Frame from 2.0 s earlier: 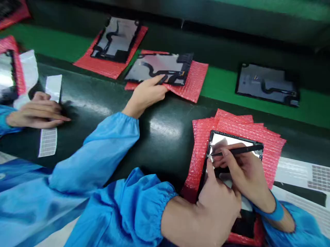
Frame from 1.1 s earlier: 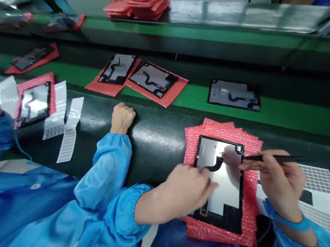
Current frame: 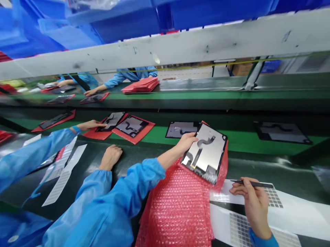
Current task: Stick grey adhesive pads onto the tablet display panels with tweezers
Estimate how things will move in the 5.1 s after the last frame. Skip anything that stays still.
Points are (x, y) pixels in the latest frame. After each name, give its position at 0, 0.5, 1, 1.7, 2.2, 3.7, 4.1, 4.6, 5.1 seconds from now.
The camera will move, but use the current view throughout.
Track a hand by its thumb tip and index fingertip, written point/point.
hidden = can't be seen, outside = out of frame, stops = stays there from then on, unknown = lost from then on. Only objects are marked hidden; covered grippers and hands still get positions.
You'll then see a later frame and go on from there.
black tweezers: (253, 184) (253, 180) (251, 181) (264, 186) (267, 189) (216, 180) stops
tablet display panel: (205, 152) (206, 130) stops
tablet display panel: (183, 130) (177, 129) (174, 128) (178, 206) (179, 201) (183, 194) stops
red bubble wrap bag: (207, 156) (208, 130) stops
left hand: (202, 135)/(201, 137) (196, 116)/(193, 116) (163, 121)/(162, 122) (167, 165)/(172, 160) (173, 172)/(174, 162) (211, 245)/(202, 199) (211, 243)/(202, 198) (211, 242)/(202, 197) (214, 240)/(202, 194)
right hand: (244, 178)/(241, 180) (248, 177)/(245, 177) (243, 175)/(244, 176) (256, 183)/(259, 184) (255, 187)/(259, 193) (210, 179)/(211, 184) stops

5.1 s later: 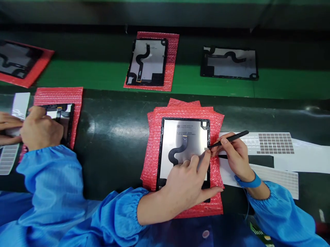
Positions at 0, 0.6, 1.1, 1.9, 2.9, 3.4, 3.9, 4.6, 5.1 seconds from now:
black tweezers: (230, 139) (231, 141) (277, 157) (268, 163) (269, 161) (240, 150) (184, 138) stops
left hand: (221, 190)/(206, 151) (220, 188)/(206, 151) (218, 181)/(204, 148) (212, 172)/(202, 146) (210, 185)/(213, 152) (191, 188)/(195, 157) (189, 180)/(193, 168) (195, 183)/(197, 171) (187, 171)/(186, 176)
right hand: (222, 139)/(219, 143) (221, 142)/(221, 144) (266, 158)/(260, 156) (256, 163)/(251, 160) (258, 159)/(254, 160) (226, 147)/(228, 150) (171, 137)/(177, 142) stops

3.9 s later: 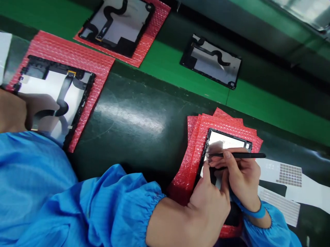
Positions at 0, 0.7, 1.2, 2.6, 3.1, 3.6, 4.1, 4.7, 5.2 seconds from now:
black tweezers: (237, 155) (236, 154) (234, 152) (287, 171) (279, 164) (279, 164) (279, 163) (324, 179) (324, 180)
tablet display panel: (223, 175) (223, 175) (223, 175) (290, 222) (303, 82) outside stops
tablet display panel: (211, 61) (211, 61) (211, 61) (211, 61) (211, 61) (142, 40) (148, 28) (194, 153) (194, 157)
red bubble wrap bag: (222, 175) (222, 175) (222, 175) (298, 229) (311, 83) outside stops
left hand: (214, 194)/(218, 182) (222, 199)/(223, 186) (225, 189)/(211, 189) (235, 167)/(216, 139) (236, 57)/(227, 56) (129, 10)/(109, 3) outside (256, 238)/(234, 209) (237, 222)/(222, 207)
right hand: (224, 151)/(220, 155) (222, 149)/(220, 153) (220, 149)/(218, 153) (287, 168)/(266, 161) (282, 163)/(262, 156) unknown

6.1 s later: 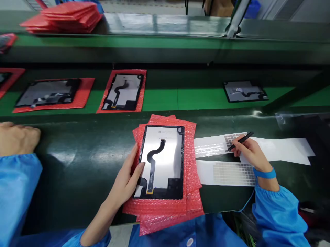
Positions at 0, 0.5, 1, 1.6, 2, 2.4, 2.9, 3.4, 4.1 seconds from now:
black tweezers: (241, 141) (241, 140) (238, 138) (198, 140) (197, 139) (198, 139) (198, 139) (216, 136) (234, 161)
left hand: (143, 162)/(137, 145) (143, 166)/(137, 149) (146, 170)/(142, 153) (185, 178)/(184, 159) (186, 177)/(184, 158) (187, 177)/(184, 158) (188, 178)/(184, 155) (187, 176)/(183, 153) (185, 172)/(181, 150)
right hand: (233, 141)/(234, 145) (232, 140)/(234, 144) (233, 137)/(232, 142) (190, 143)/(191, 145) (190, 142)/(190, 144) (190, 142)/(190, 145) (190, 141)/(190, 144) (211, 139)/(209, 140) (226, 161)/(223, 162)

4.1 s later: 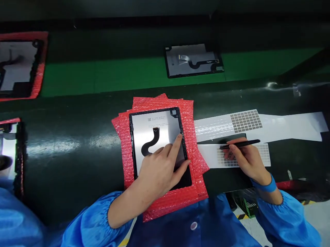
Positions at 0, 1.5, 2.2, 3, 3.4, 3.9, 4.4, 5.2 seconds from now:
black tweezers: (240, 144) (239, 141) (145, 130) (147, 128) (148, 126) (172, 124) (222, 118) (229, 116)
tablet display panel: (160, 149) (160, 149) (160, 149) (160, 149) (160, 149) (160, 149) (146, 168) (168, 81)
red bubble wrap bag: (161, 152) (161, 152) (161, 152) (161, 152) (161, 152) (161, 152) (154, 166) (167, 97)
left hand: (185, 159)/(179, 135) (187, 164)/(182, 138) (177, 181)/(169, 154) outside outside/(35, 143) (142, 165)/(135, 166) (121, 150)/(115, 160) (151, 74)/(149, 75)
right hand: (230, 145)/(226, 145) (231, 141)/(231, 144) (133, 131)/(144, 136) (137, 131)/(145, 136) (134, 129)/(144, 134) (165, 123)/(167, 125) (216, 116)/(215, 117) (225, 111)/(217, 114)

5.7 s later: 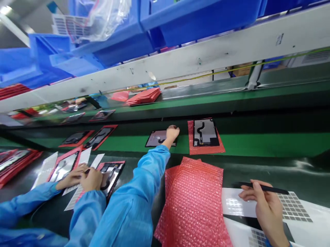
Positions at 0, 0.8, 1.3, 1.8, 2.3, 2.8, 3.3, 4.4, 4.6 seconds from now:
black tweezers: (264, 188) (260, 187) (278, 191) (284, 185) (282, 183) (281, 183) (280, 183) (227, 187) (227, 186)
tablet display panel: (161, 139) (162, 132) (191, 196) (193, 196) (191, 198) (192, 199) (192, 200) (194, 203) (194, 203)
left hand: (179, 127)/(176, 127) (148, 128)/(148, 129) (191, 164)/(189, 160) (183, 184)/(184, 170) (179, 184)/(181, 169) (178, 187)/(181, 169) (181, 189)/(181, 169) (214, 224)/(214, 207) (214, 223)/(213, 202)
right hand: (253, 181)/(250, 182) (252, 180)/(253, 180) (268, 188)/(266, 186) (272, 184)/(274, 186) (270, 181)/(274, 184) (271, 180)/(275, 184) (270, 180)/(274, 184) (220, 184)/(222, 189) (220, 184)/(222, 190)

